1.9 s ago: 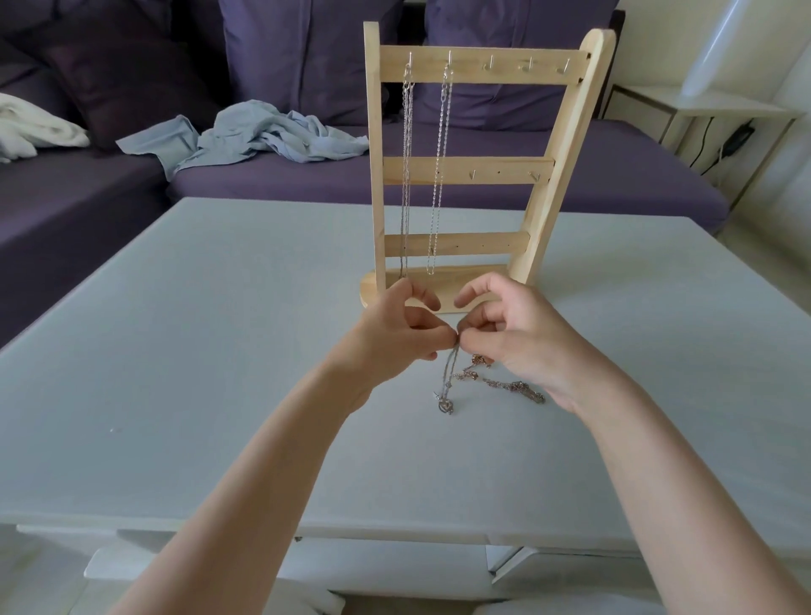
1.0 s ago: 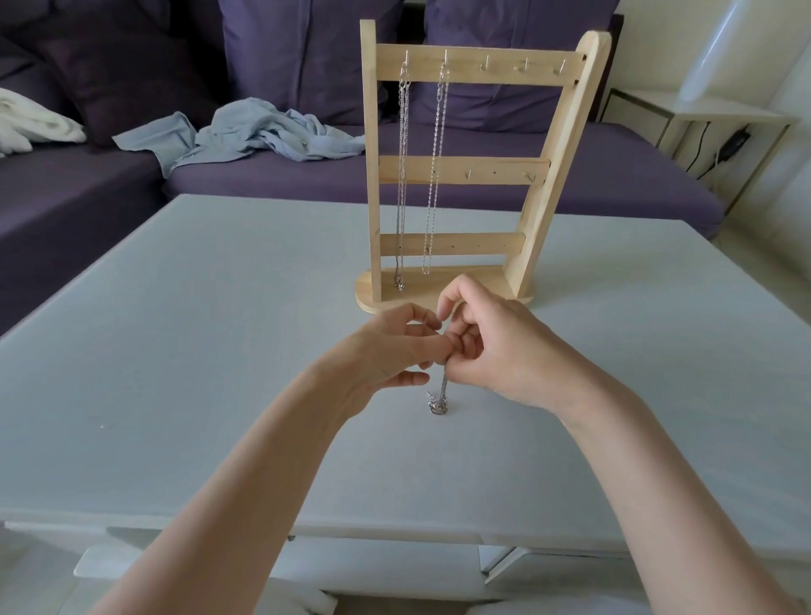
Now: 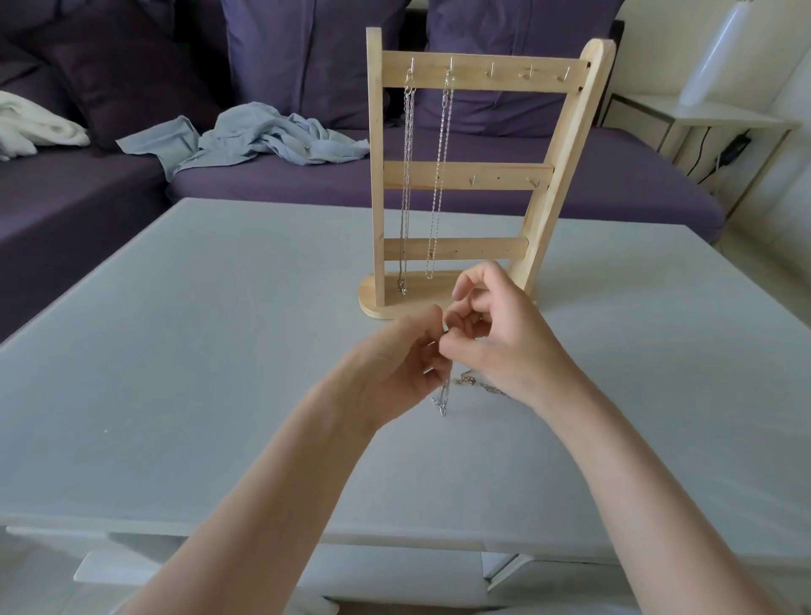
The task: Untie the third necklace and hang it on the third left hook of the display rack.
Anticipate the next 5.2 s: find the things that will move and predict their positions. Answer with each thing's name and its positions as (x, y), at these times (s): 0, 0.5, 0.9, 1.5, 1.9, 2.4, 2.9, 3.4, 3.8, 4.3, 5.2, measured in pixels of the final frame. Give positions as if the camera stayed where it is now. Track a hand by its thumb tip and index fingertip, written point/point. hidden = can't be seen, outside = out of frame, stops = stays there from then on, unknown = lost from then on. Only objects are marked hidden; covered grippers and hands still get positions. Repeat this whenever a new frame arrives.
thin silver necklace with round pendant: (444, 387) (430, 386) (462, 356) (460, 372) (462, 368) (451, 360) (439, 349) (449, 357) (465, 359) (456, 358) (464, 354)
left hand: (446, 343)/(445, 329) (429, 314)/(432, 308) (458, 320)/(445, 304) (475, 324)/(452, 288) (470, 322)/(476, 309) (463, 313)/(449, 293) (444, 296)/(434, 281) (447, 304)/(437, 292) (462, 320)/(469, 309) (449, 313)/(463, 317) (460, 314)/(468, 324)
right hand: (440, 333)/(455, 300) (439, 324)/(451, 295) (456, 320)/(473, 289) (456, 327)/(476, 303) (463, 322)/(479, 301) (466, 327)/(452, 324) (452, 316)/(440, 305) (451, 320)/(457, 327) (467, 313)/(483, 323) (467, 317)/(479, 326) (469, 302)/(486, 304)

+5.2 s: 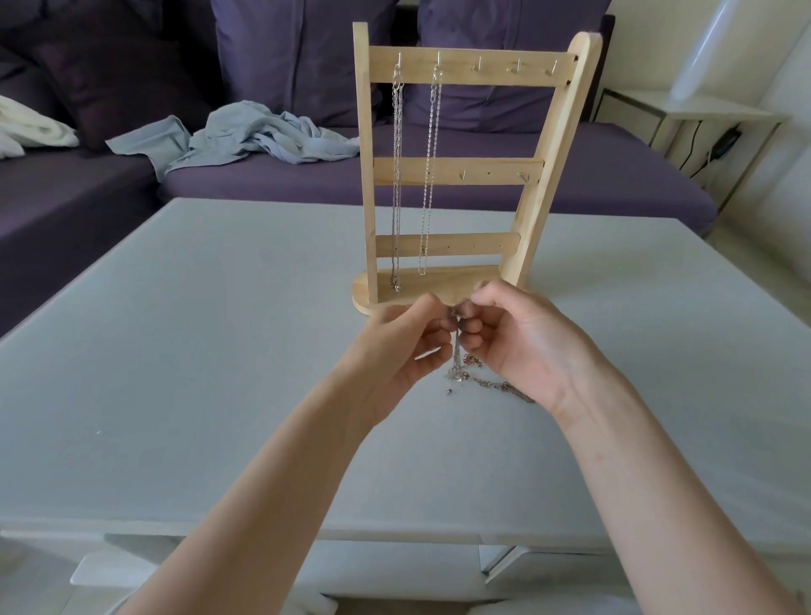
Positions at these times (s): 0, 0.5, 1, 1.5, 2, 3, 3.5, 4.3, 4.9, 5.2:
thin silver necklace with round pendant: (456, 349) (451, 348) (449, 351) (440, 348) (451, 361) (454, 348) (465, 320) (449, 320) (422, 350) (446, 351)
left hand: (451, 309)/(459, 318) (444, 309)/(452, 318) (440, 314)/(439, 320) (435, 309)/(433, 306) (443, 321)/(433, 305) (426, 280)/(423, 287) (440, 292)/(439, 290) (420, 305)/(429, 304) (443, 297)/(451, 296) (445, 297)/(453, 296)
right hand: (460, 296)/(477, 298) (453, 321)/(449, 324) (467, 316)/(476, 317) (453, 307)/(449, 305) (453, 329)/(452, 337) (445, 347)/(453, 357) (485, 312)/(478, 313) (508, 300)/(505, 303) (447, 322)/(436, 317) (442, 322)/(437, 320)

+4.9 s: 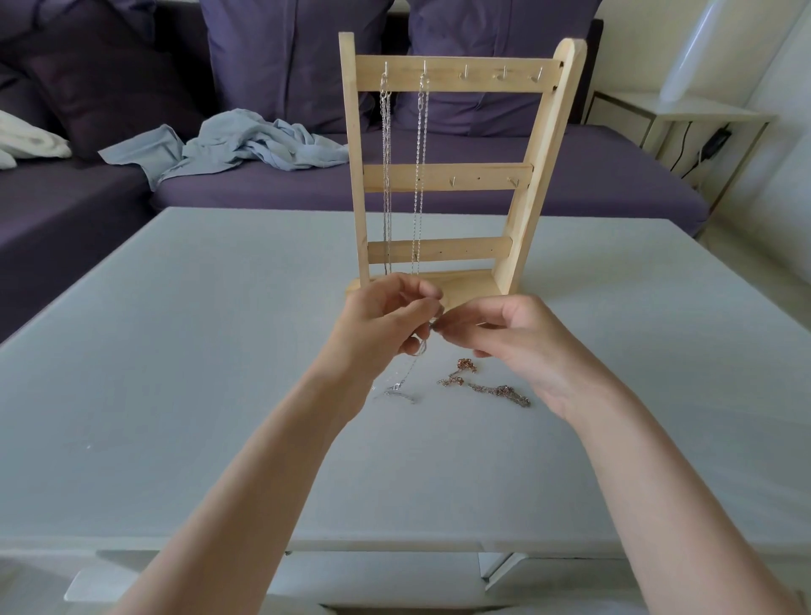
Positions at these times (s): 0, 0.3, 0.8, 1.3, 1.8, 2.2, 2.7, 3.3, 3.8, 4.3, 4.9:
thin silver necklace with round pendant: (414, 358) (438, 358) (433, 362) (445, 361) (445, 360) (443, 363) (447, 366) (447, 374) (440, 371) (438, 364) (433, 348)
left hand: (434, 304)/(442, 302) (436, 303)/(444, 302) (435, 307)/(441, 304) (443, 340)/(447, 327) (448, 332)/(438, 319) (440, 333)/(434, 317) (441, 339)/(427, 313) (446, 342)/(435, 317) (430, 349)/(446, 350) (438, 335)/(437, 361) (439, 324)/(440, 335)
right hand: (439, 328)/(427, 323) (433, 328)/(429, 327) (428, 335)/(425, 335) (447, 330)/(444, 335) (446, 328)/(446, 343) (448, 330)/(450, 349) (439, 343)/(443, 343) (450, 336)/(461, 350) (440, 340)/(454, 325) (446, 318)/(456, 310) (465, 301)/(468, 293)

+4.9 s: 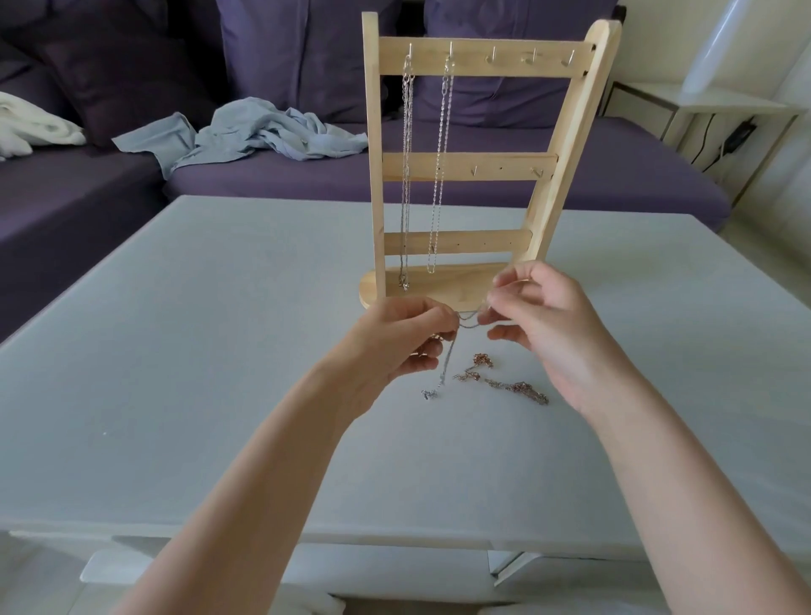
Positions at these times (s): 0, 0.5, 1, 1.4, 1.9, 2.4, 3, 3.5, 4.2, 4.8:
thin silver necklace with round pendant: (452, 342) (453, 357) (467, 378) (467, 380) (461, 361) (471, 351) (481, 329) (474, 327) (468, 314) (495, 312)
left hand: (459, 318)/(460, 329) (457, 314)/(465, 326) (472, 349)/(464, 372) (471, 358)/(468, 353) (464, 322)/(463, 330) (450, 317)/(453, 322) (455, 312)/(455, 318) (432, 295)/(432, 300) (395, 288)/(392, 289) (481, 324)/(492, 334)
right hand: (485, 294)/(489, 287) (454, 319)/(458, 319) (467, 342)/(484, 352) (471, 348)/(483, 349) (469, 328)/(482, 306) (485, 336)/(478, 331) (497, 287)/(518, 302) (489, 314)/(497, 324) (539, 268)/(546, 275) (519, 280)/(516, 243)

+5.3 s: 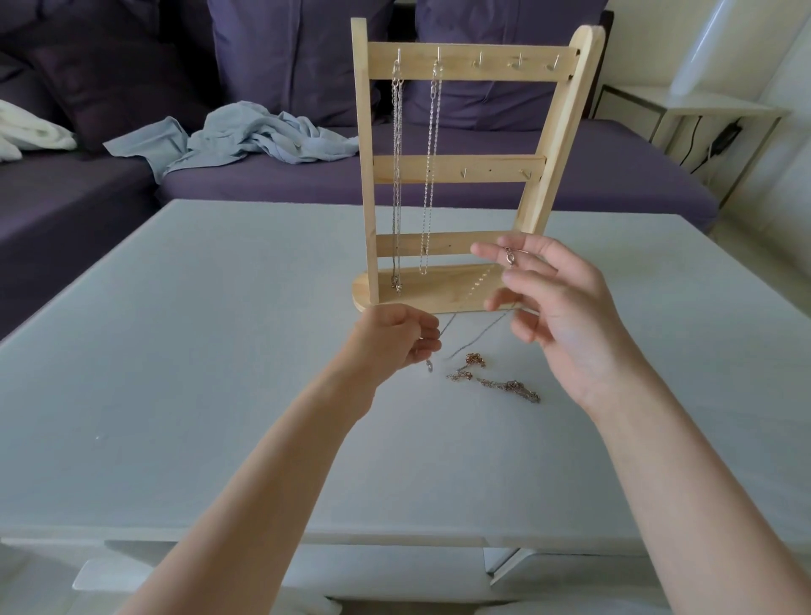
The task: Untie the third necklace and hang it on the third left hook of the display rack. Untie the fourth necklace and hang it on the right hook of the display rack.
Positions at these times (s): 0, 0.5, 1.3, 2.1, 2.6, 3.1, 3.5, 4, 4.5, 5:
thin silver necklace with round pendant: (471, 317) (441, 335) (420, 297) (457, 164) (473, 177) (467, 180) (460, 181) (461, 192) (463, 180) (463, 180)
rose-gold necklace with charms: (470, 365) (470, 365) (470, 365) (470, 365) (470, 365) (470, 365) (470, 365) (470, 365) (470, 365) (444, 354)
left hand: (406, 332)/(440, 327) (452, 298)/(473, 298) (410, 202)/(433, 231) (431, 106)/(459, 119) (433, 146)/(459, 160) (437, 203)/(456, 212) (432, 257)/(447, 267) (436, 282)/(445, 286) (469, 351)/(471, 352) (429, 349)/(441, 351)
right hand: (503, 281)/(493, 248) (469, 297)/(446, 278) (470, 220)/(464, 226) (494, 26)/(488, 62) (501, 68)/(476, 71) (498, 154)/(489, 159) (454, 277)/(450, 282) (449, 292)/(445, 296) (476, 359)/(477, 361) (445, 334)/(447, 339)

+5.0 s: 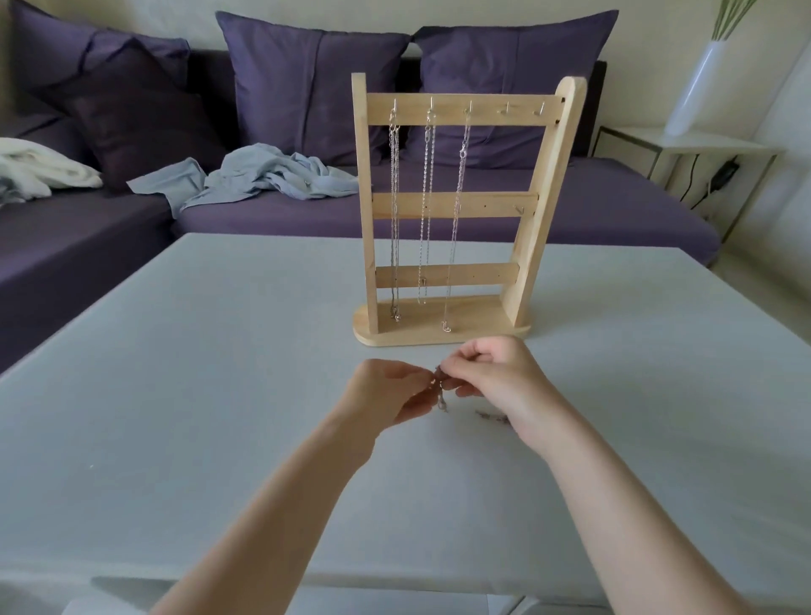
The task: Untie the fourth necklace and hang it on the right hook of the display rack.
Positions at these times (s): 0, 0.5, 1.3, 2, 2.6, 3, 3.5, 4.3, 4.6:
rose-gold necklace with charms: (440, 385) (430, 373) (451, 369) (437, 377) (454, 370) (465, 349) (460, 358) (447, 364) (446, 357)
left hand: (425, 381)/(438, 383) (413, 367)/(424, 362) (442, 343)/(452, 334) (430, 349)/(442, 339) (442, 367)/(458, 365) (422, 347)/(432, 353) (452, 341)/(467, 349) (435, 325)/(436, 321) (433, 329)/(438, 325)
right hand: (441, 366)/(442, 371) (439, 363)/(439, 369) (445, 363)/(436, 370) (438, 357)/(437, 365) (458, 349)/(466, 345) (456, 326)/(468, 313) (453, 329)/(452, 323) (438, 353)/(435, 359) (433, 357)/(447, 363)

